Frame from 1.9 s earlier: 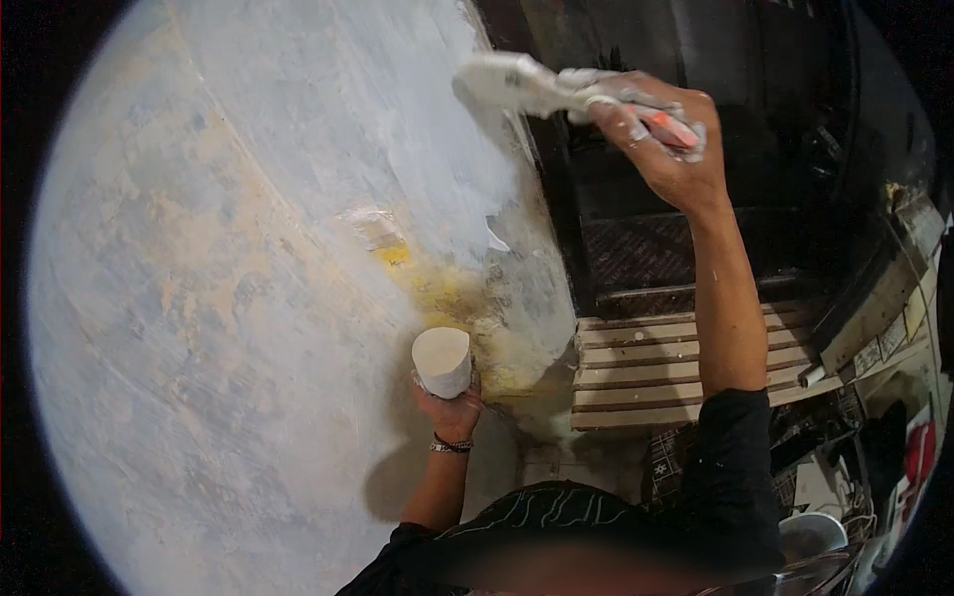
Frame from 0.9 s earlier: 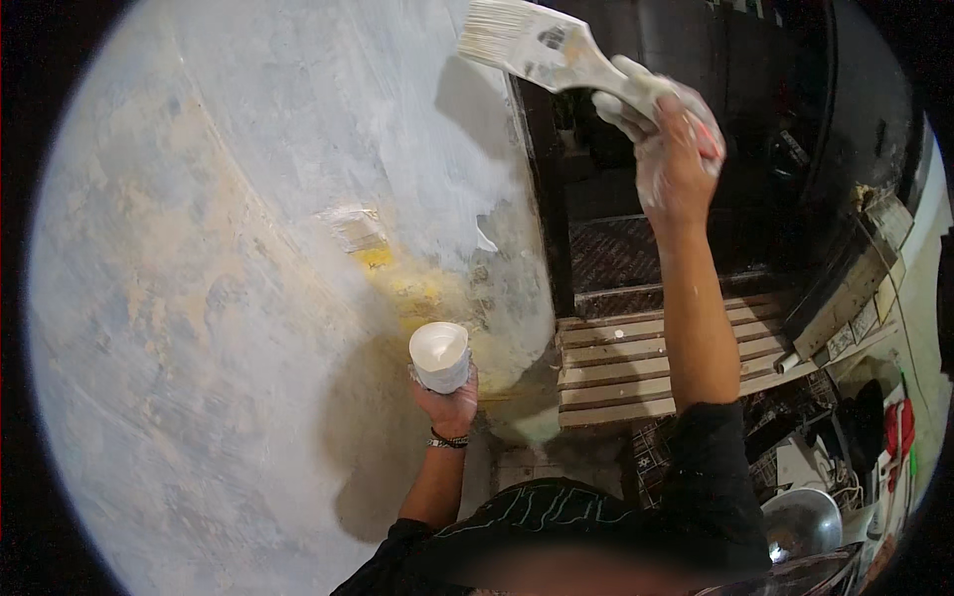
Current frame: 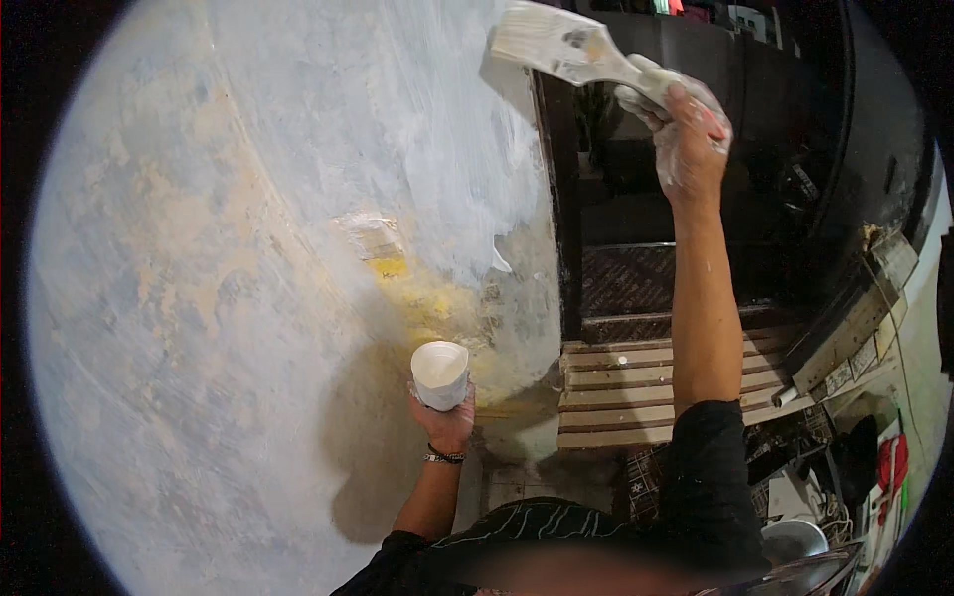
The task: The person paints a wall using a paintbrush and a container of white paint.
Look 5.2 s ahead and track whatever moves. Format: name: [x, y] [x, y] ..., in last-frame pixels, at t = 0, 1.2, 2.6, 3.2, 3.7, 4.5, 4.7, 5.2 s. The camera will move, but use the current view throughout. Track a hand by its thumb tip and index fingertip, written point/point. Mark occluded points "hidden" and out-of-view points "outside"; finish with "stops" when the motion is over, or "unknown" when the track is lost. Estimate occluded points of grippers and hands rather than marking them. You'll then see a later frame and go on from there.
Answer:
white paintbrush with orange handle tip: [604, 63] [596, 188] [630, 144] [588, 152] [545, 162] [609, 261] [563, 263] [579, 277]
right hand: [676, 82]/[653, 69] [647, 192]/[638, 190] [683, 150]/[668, 144] outside [576, 229]/[554, 205] [642, 276]/[636, 264] [603, 285]/[597, 270] [608, 291]/[604, 270]

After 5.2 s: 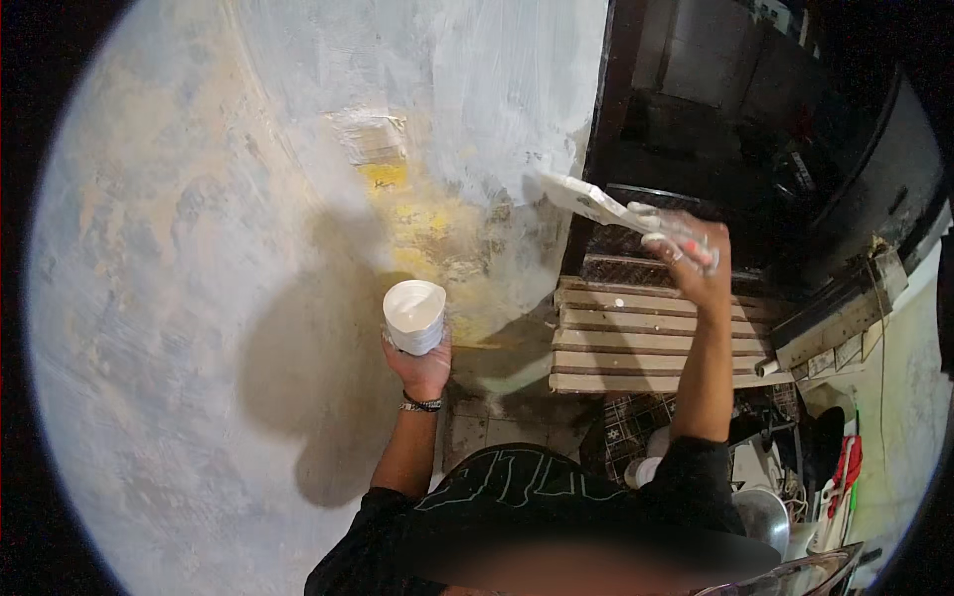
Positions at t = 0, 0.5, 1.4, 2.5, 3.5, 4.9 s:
white paintbrush with orange handle tip: [614, 212] [680, 115] [664, 206] [609, 271] [658, 191] [563, 159]
right hand: [645, 232]/[642, 209] [762, 151]/[744, 123] [722, 224]/[707, 213] [640, 315]/[637, 281] [677, 216]/[678, 192] [562, 201]/[555, 203]

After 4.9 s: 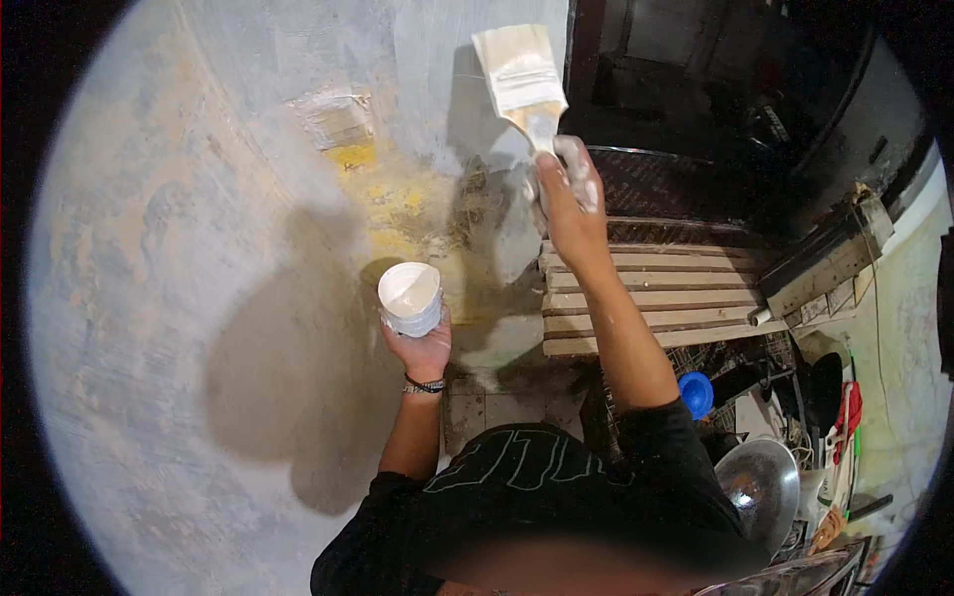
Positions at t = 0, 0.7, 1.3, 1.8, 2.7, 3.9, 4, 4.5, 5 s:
white paintbrush with orange handle tip: [537, 122] outside [543, 87] [466, 268] [483, 200] outside outside [326, 175] [233, 13]
white plastic paint cup: [410, 298] [403, 301] [398, 303] [395, 310] [399, 310] [399, 313] [395, 315] [396, 320] [393, 323]
left hand: [381, 309]/[408, 282] [366, 323]/[390, 291] [362, 324]/[383, 294] [361, 331]/[383, 301] [363, 333]/[383, 301] [367, 333]/[386, 302] [364, 336]/[383, 304] stops
right hand: [540, 164]/[532, 167] [463, 12]/[453, 10] [544, 124]/[539, 120] [498, 293]/[493, 261] [477, 193]/[474, 163] outside unknown

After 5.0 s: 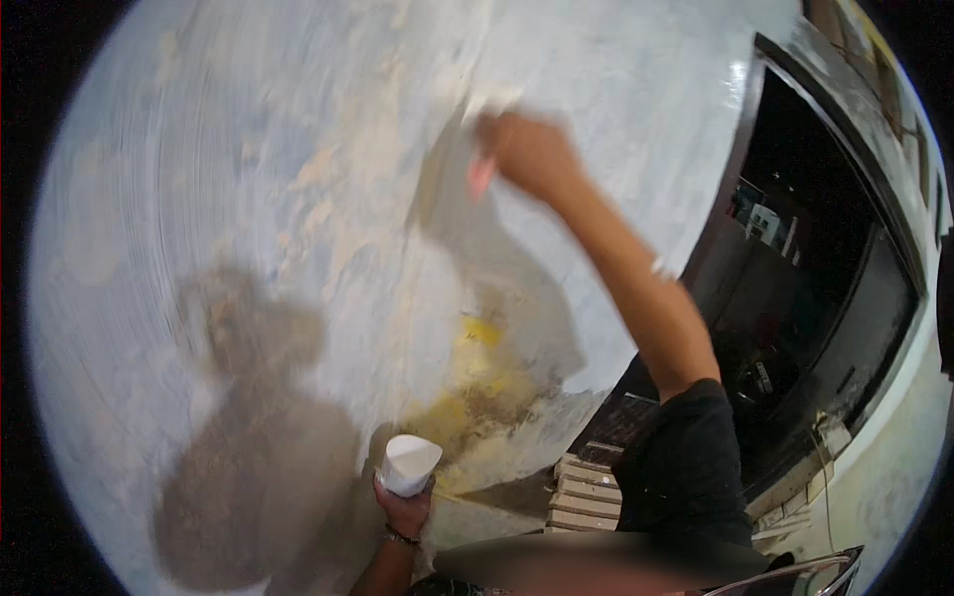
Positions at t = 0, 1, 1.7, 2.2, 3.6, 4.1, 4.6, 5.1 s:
white paintbrush with orange handle tip: [484, 137] [749, 104] [715, 102] hidden [558, 443] [602, 388] [626, 389] [544, 499]
white plastic paint cup: [408, 465] [431, 445] [429, 448] [421, 449] [417, 474] [405, 495] [403, 535] [406, 539]
left hand: [373, 467]/[401, 449] [394, 443]/[426, 428] [395, 454]/[415, 432] [382, 450]/[412, 434] [381, 469]/[407, 456] [369, 493]/[399, 477] [362, 535]/[393, 518] [355, 541]/[392, 521]
right hand: [493, 145]/[486, 137] [753, 120]/[748, 101] [713, 118]/[711, 94] [732, 6]/[733, 1] [570, 450]/[556, 432] [607, 395]/[595, 379] [626, 399]/[626, 381] [539, 512]/[541, 496]

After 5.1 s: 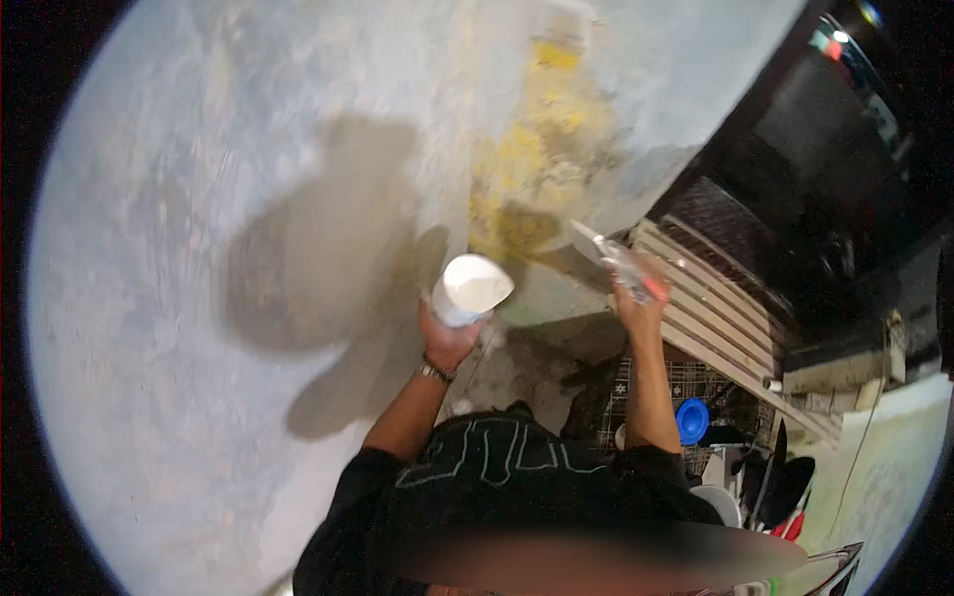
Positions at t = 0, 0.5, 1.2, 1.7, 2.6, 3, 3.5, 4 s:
white paintbrush with orange handle tip: [614, 256] [547, 294] [592, 247] [622, 195] [600, 199] [602, 203] [609, 194] [606, 209]
white plastic paint cup: [470, 289] [497, 299] [531, 240] [547, 200] [535, 203] [533, 203] [536, 201] [534, 211]
left hand: [417, 289]/[459, 270] [455, 275]/[497, 268] [491, 219]/[536, 212] [502, 186]/[539, 176] [491, 188]/[533, 178] [491, 190]/[532, 180] [493, 190]/[534, 180] [492, 199]/[530, 188]
right hand: [607, 272]/[612, 251] [541, 306]/[544, 301] [598, 259]/[595, 243] [647, 222]/[628, 180] [614, 219]/[602, 194] [606, 209]/[603, 201] [615, 206]/[612, 196] [629, 223]/[623, 202]

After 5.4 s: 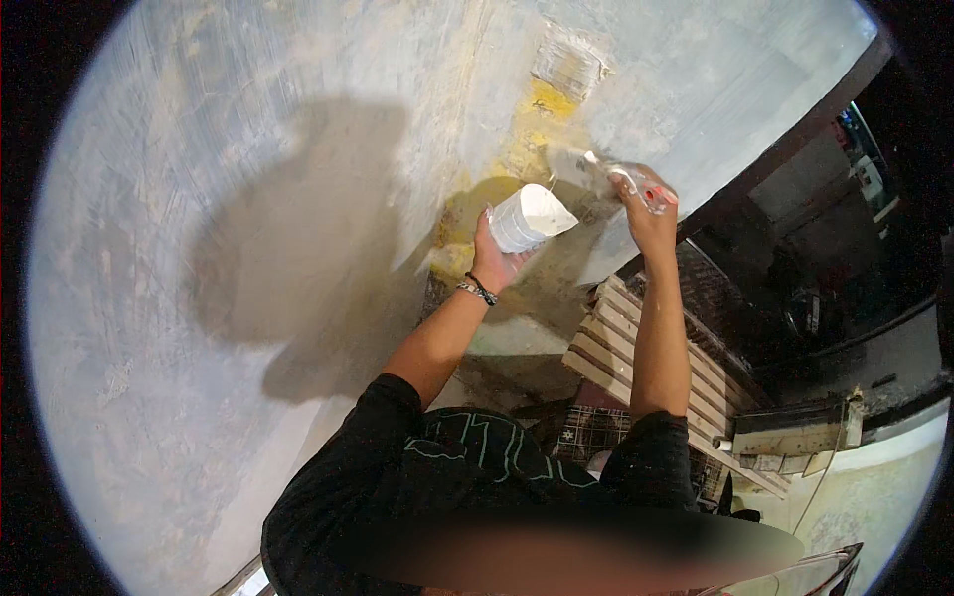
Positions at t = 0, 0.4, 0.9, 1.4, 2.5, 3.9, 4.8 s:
white paintbrush with orange handle tip: [608, 171] [579, 195] [571, 177] [610, 124] [502, 157] [519, 138] [600, 188]
white plastic paint cup: [529, 219] [466, 297] [421, 363] [410, 372] [405, 368] stops
left hand: [484, 203]/[521, 199] [424, 288]/[460, 270] [375, 351]/[412, 342] [362, 356]/[402, 347] [358, 350]/[399, 344] stops
right hand: [617, 173]/[613, 166] [588, 204]/[582, 194] [574, 174]/[568, 168] [611, 131]/[605, 114] [488, 194]/[482, 181] [508, 182]/[499, 161] [583, 227]/[573, 208]

